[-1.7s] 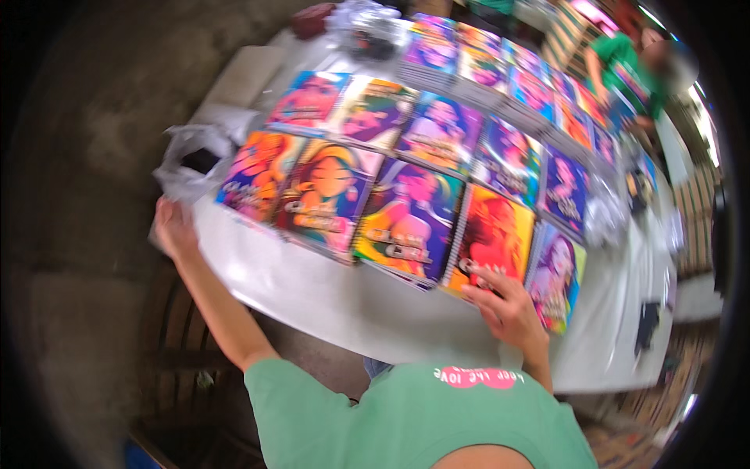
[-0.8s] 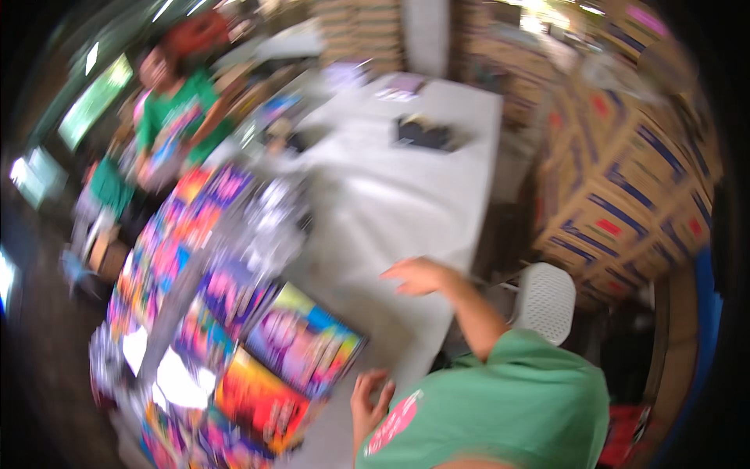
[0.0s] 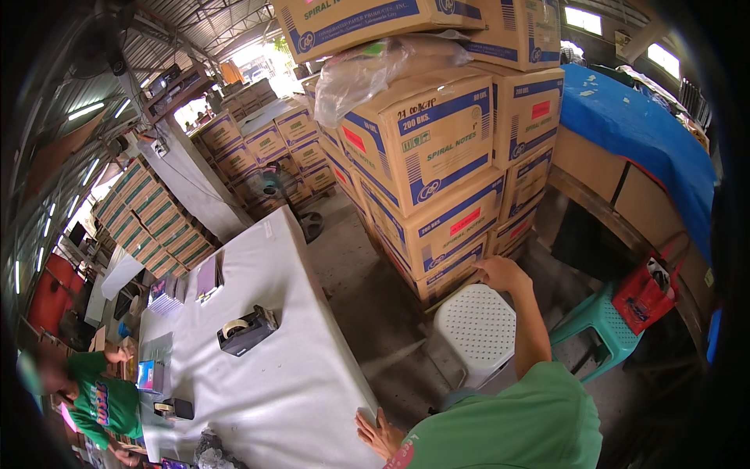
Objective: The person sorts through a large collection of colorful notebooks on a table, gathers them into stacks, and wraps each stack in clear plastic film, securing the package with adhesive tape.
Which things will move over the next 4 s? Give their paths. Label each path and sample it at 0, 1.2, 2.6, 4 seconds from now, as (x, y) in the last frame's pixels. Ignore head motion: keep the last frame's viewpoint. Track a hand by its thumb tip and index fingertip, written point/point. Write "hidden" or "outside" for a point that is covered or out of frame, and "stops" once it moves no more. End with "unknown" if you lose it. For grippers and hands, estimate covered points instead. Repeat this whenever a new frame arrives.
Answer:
clear plastic wrapping sheet: hidden (447, 34) (278, 371) (274, 432)
left hand: (390, 425)/(377, 411) (388, 33)/(367, 8) (251, 404)/(247, 401) (290, 468)/outside
right hand: (486, 278)/(474, 266) (488, 45)/(485, 41) (299, 297)/(293, 280) (297, 389)/(282, 381)

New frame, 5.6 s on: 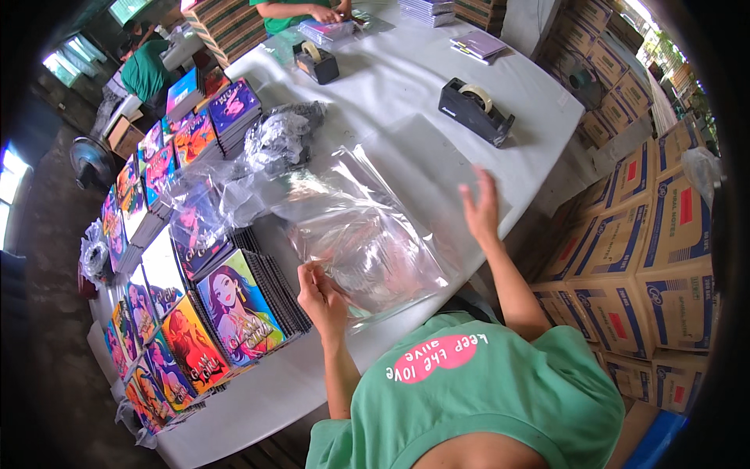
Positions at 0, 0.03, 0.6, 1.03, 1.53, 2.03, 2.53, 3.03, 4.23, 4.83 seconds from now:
clear plastic wrapping sheet: (366, 240) (368, 238) (394, 225) (403, 224) (395, 218) (392, 215) (376, 208) stops
black tape dispenser: (475, 113) (475, 113) (475, 113) (475, 113) (475, 113) (475, 113) (475, 113) (469, 135) (467, 142) (467, 142)
lime green notebook with purple-haired girl: (240, 308) (240, 308) (240, 308) (240, 308) (240, 308) (240, 308) (240, 308) (240, 308) (218, 364) (215, 454)
red and yellow spiral notebook: (195, 344) (195, 344) (195, 344) (195, 344) (195, 344) (195, 344) (195, 344) (195, 344) (195, 344) (196, 370)
left hand: (314, 274)/(317, 269) (318, 272)/(321, 267) (461, 165)/(457, 165) (388, 271)/(365, 273) (334, 285)/(317, 290) (421, 218)/(392, 201) (468, 261)/(444, 223) (443, 268)/(432, 241) (251, 427)/(254, 385) outside/(222, 453)
right hand: (459, 188)/(478, 169) (443, 189)/(456, 171) (454, 195)/(442, 177) (466, 179)/(461, 148) (466, 173)/(472, 172) (422, 192)/(416, 168) (492, 136)/(510, 115) (470, 163)/(496, 153) (266, 377)/(244, 365) (223, 375)/(205, 369)

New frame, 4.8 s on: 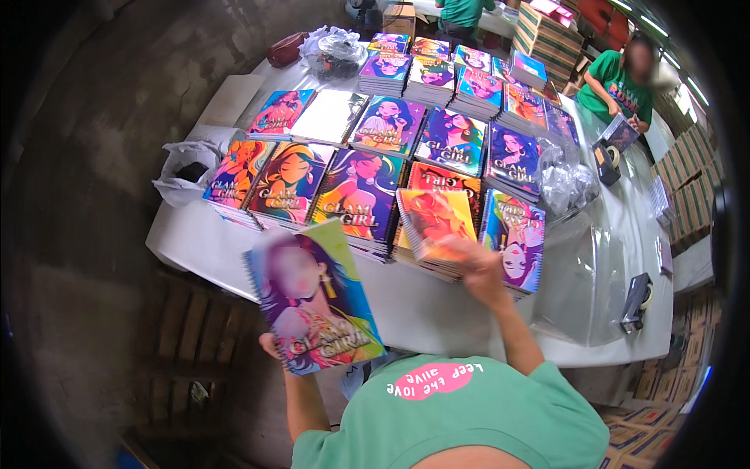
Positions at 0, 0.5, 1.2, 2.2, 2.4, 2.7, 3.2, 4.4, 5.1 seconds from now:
lime green notebook with purple-haired girl: (314, 297) (266, 269) hidden hidden hidden hidden hidden hidden hidden
red and yellow spiral notebook: (436, 225) (331, 288) (355, 255) hidden hidden hidden hidden hidden hidden
purple and teal notebook with pink girl: (359, 193) (359, 193) (311, 284) hidden hidden hidden hidden hidden hidden
orange and blue notebook with blonde girl: (238, 171) (238, 171) (238, 171) (238, 166) (225, 177) (222, 267) hidden hidden hidden
blue notebook with pink-haired girl: (281, 113) (281, 113) (281, 113) (281, 113) (281, 113) (281, 113) (239, 115) hidden hidden
violet notebook with blue-haired girl: (388, 124) (388, 124) (388, 124) (388, 124) (388, 124) (388, 124) (388, 124) (394, 121) (349, 225)
left hand: (276, 340)/(299, 300) (251, 310)/(284, 272) (295, 331)/(313, 293) unknown
right hand: (456, 258)/(452, 236) (342, 216)/(333, 190) (325, 353)/(308, 327) (237, 210)/(226, 184) (232, 214)/(222, 202) (261, 280)/(241, 268) (270, 114)/(269, 111) (364, 140)/(364, 125) (409, 190)/(399, 181)

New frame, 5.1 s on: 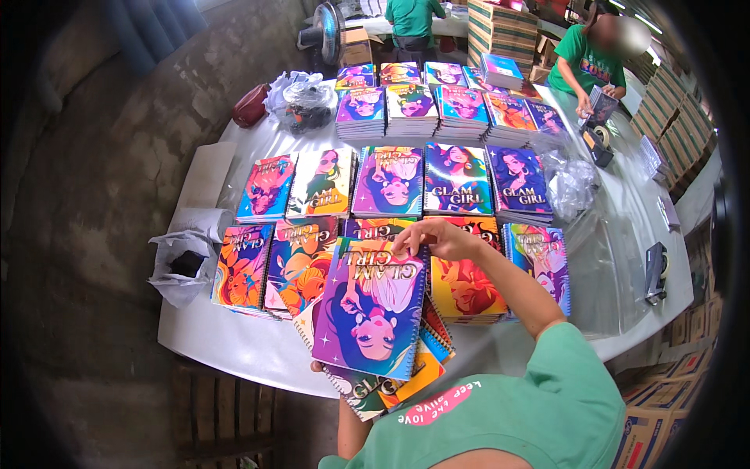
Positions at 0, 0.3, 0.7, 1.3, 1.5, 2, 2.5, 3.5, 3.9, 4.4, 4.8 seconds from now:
multicolor notebook with girl in blue jacket: (458, 179) (458, 179) (451, 157) hidden hidden hidden hidden hidden hidden hidden hidden
right hand: (425, 254)/(415, 251) (425, 209)/(410, 192) (461, 167)/(457, 162) (467, 324)/(484, 250) (494, 251)/(492, 218) (581, 185)/(575, 179) (600, 309)/(608, 300) (631, 294)/(631, 258) (625, 290)/(625, 262) (624, 290)/(621, 275) (625, 291)/(625, 273)

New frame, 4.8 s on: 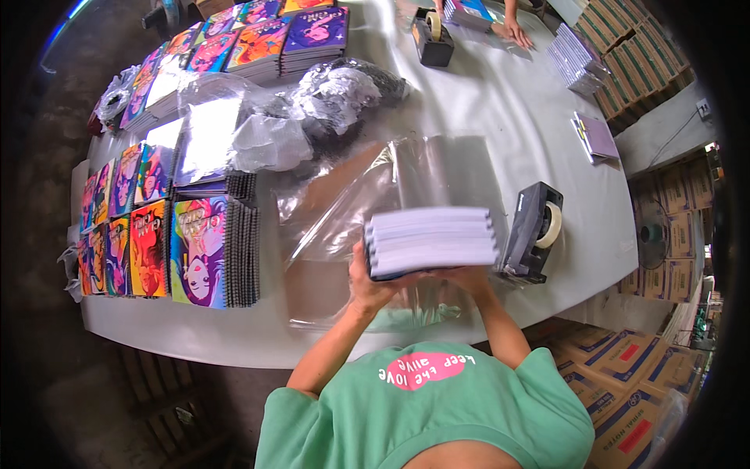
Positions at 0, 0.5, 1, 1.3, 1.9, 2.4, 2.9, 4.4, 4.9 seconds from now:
notebook stack with blue-pink back cover: (430, 242) (431, 226) (416, 220) (414, 219) (411, 220) (412, 218) (412, 219) (405, 217) (405, 216)
left hand: (419, 273)/(379, 235) (317, 236)/(295, 214) (359, 260)/(322, 225) (315, 188)/(272, 169) (330, 229)/(304, 206) (291, 211)/(282, 208) (295, 213)/(261, 206) (400, 240)/(378, 169) (420, 243)/(403, 175)
right hand: (433, 267)/(448, 235) (445, 225)/(445, 222) (428, 217)/(432, 217) (423, 215)/(425, 214) (419, 218)/(423, 216) (416, 215)/(420, 215) stops

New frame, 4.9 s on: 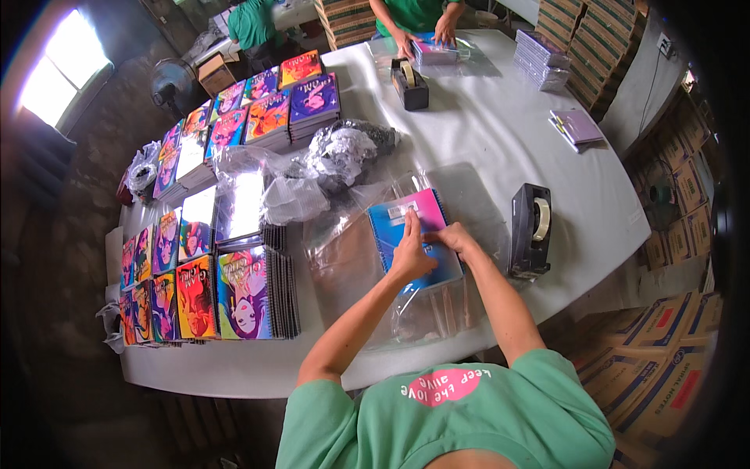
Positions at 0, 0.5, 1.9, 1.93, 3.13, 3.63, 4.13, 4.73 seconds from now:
left hand: (433, 263)/(408, 208) (449, 268)/(405, 208) (382, 169)/(375, 164) (384, 168)/(378, 163) (414, 278)/(407, 241) (414, 268)/(442, 233) (413, 275)/(422, 234) (422, 284)/(423, 241)
right hand: (423, 237)/(430, 236) (422, 233)/(448, 210) (427, 244)/(451, 216) (428, 244)/(452, 216) (488, 259)/(501, 249) (430, 287)/(423, 274) (425, 199)/(443, 171) (437, 244)/(420, 235)

